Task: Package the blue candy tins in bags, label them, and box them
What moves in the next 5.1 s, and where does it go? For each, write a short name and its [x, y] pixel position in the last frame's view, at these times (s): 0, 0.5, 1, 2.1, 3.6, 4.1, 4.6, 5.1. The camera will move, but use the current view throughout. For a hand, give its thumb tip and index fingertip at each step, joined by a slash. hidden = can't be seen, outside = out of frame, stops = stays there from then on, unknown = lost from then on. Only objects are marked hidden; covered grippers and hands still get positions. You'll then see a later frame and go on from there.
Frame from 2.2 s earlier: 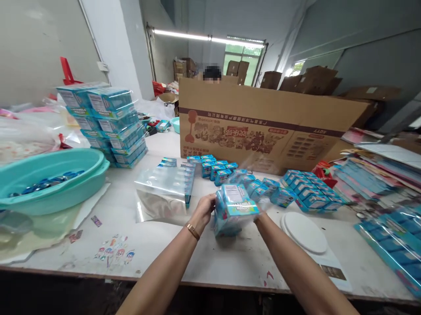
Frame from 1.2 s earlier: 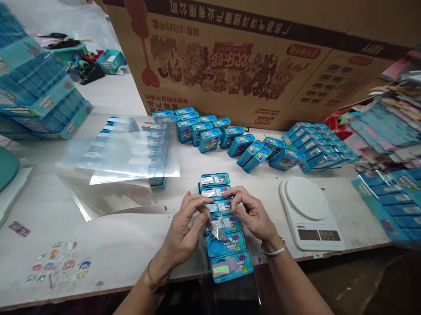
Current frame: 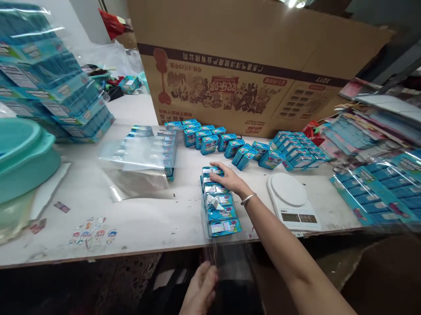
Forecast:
clear plastic bag: [227, 254] [228, 269] [229, 271] [221, 264] [223, 259] [235, 278] [230, 296] outside
small shiny label sticker: [214, 203] [214, 203] [214, 203] [220, 214] [223, 224] [225, 230] [223, 256] [247, 298]
left hand: [210, 268]/[210, 259] [222, 281]/[227, 276] [210, 258]/[222, 255] [219, 245]/[222, 244] [228, 261]/[234, 238] [236, 281]/[239, 273] [221, 310]/[227, 290] [232, 308]/[247, 257]
right hand: [209, 173]/[210, 164] [207, 175]/[210, 169] [227, 181]/[228, 168] [225, 261]/[232, 276] [229, 216]/[227, 212] [230, 215]/[233, 226] [242, 255]/[237, 249] outside

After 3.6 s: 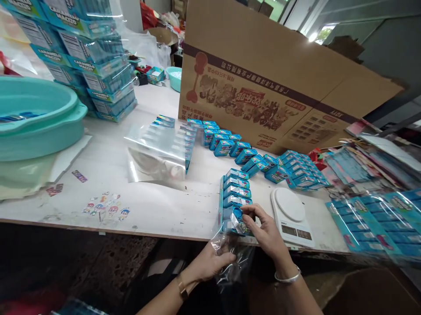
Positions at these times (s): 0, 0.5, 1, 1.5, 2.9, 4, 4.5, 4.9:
clear plastic bag: [232, 254] [243, 272] [236, 287] outside outside outside outside outside
small shiny label sticker: [232, 222] [233, 228] [226, 251] [250, 271] [258, 289] [244, 259] [241, 270] [233, 270]
left hand: [237, 256]/[240, 237] [243, 275]/[243, 270] [224, 300]/[229, 284] [262, 285]/[272, 248] [284, 298]/[278, 305] [272, 264]/[260, 261] outside/[269, 303] outside/[264, 310]
right hand: [243, 215]/[239, 211] [246, 214]/[245, 225] [254, 252]/[248, 246] [307, 307]/outside outside outside/[303, 314] outside outside

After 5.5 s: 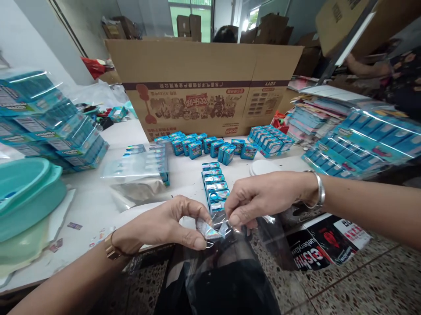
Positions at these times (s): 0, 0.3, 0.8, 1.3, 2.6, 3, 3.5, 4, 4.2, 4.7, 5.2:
clear plastic bag: [227, 267] [226, 272] [227, 269] [226, 272] [208, 277] [214, 258] [205, 265] [206, 263] [215, 258] stops
small shiny label sticker: [214, 231] [210, 231] [213, 244] [213, 250] [205, 258] [212, 215] [202, 211] [187, 200] [192, 206] [212, 210] [212, 213]
left hand: [209, 247]/[213, 233] [213, 214]/[224, 224] [220, 242]/[223, 247] [229, 251]/[229, 257] [222, 260]/[219, 255] [218, 218]/[216, 230] [202, 208]/[200, 218] [186, 194]/[188, 200] [191, 203]/[195, 205] [210, 210]/[216, 211] [207, 212]/[212, 205]
right hand: [228, 235]/[245, 239] [226, 228]/[237, 234] [223, 229]/[229, 231] [226, 235]/[228, 239] [212, 255]/[225, 262] [217, 230]/[226, 218] [244, 259]/[250, 263] [219, 239]/[212, 235] [217, 237]/[200, 220] [223, 213]/[221, 203] [237, 214]/[232, 200]

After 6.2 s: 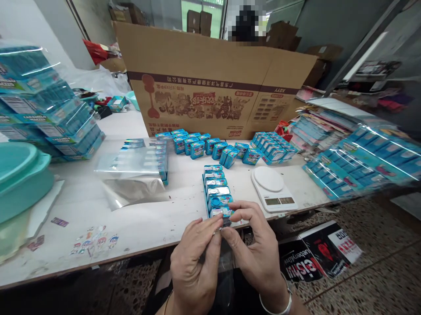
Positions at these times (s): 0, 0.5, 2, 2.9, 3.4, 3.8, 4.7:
small shiny label sticker: [224, 225] [226, 234] [226, 237] [222, 240] [223, 238] [220, 238] [215, 232]
left hand: [215, 236]/[226, 222] [218, 237]/[230, 234] [221, 238]/[226, 248] [211, 240]/[214, 253] [207, 252]/[206, 219] [213, 235]/[213, 246] [206, 227]/[206, 237]
right hand: [226, 227]/[230, 225] [236, 229]/[237, 241] [232, 247]/[236, 256] [227, 236]/[235, 242] [237, 242]/[246, 252] [228, 243]/[236, 254] [214, 239]/[220, 245]

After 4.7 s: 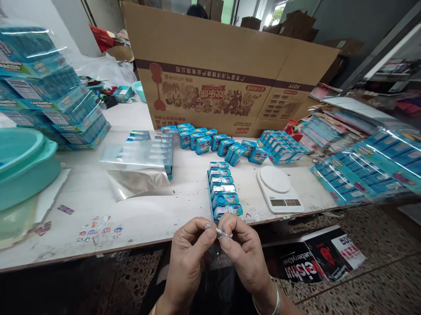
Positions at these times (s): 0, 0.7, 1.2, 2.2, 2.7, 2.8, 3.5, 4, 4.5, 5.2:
small shiny label sticker: [223, 233] [230, 250] [214, 227] [207, 221] [218, 232] [217, 230] [225, 221] [221, 196] stops
left hand: [214, 227]/[213, 237] [228, 243]/[226, 254] [213, 221]/[212, 232] [209, 210]/[206, 222] [220, 233]/[221, 193] [219, 234]/[223, 194] [222, 223]/[219, 234] [214, 196]/[214, 203] [214, 197]/[214, 205] [219, 195]/[214, 199]
right hand: [222, 240]/[228, 245] [240, 264]/[245, 273] [267, 231]/[253, 237] [222, 240]/[223, 253] [218, 227]/[223, 233] [216, 227]/[225, 238] [233, 214]/[235, 225] [230, 192]/[228, 199] [229, 194]/[228, 200] [230, 194]/[227, 191]

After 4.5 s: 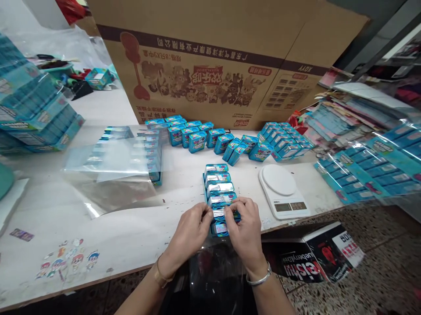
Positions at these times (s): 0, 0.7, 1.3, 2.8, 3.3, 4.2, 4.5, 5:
display tray of blue candy tins: [221, 199] [221, 199] [221, 199] [223, 202] [225, 207] [225, 207] [222, 201] [225, 208]
clear plastic bag: [217, 278] [217, 278] [217, 278] [217, 278] [217, 278] [217, 278] [217, 278] [221, 295]
left hand: [212, 211]/[212, 221] [219, 211]/[212, 212] [209, 218]/[211, 209] [226, 232]/[216, 206] [215, 224]/[199, 196] [179, 185]/[186, 172] [193, 202]/[205, 187] [205, 259]/[207, 256]
right hand: [230, 207]/[229, 215] [232, 207]/[228, 203] [230, 206]/[230, 201] [228, 205]/[230, 194] [244, 203]/[246, 184] [210, 182]/[213, 162] [213, 203]/[213, 181] [253, 253]/[255, 256]

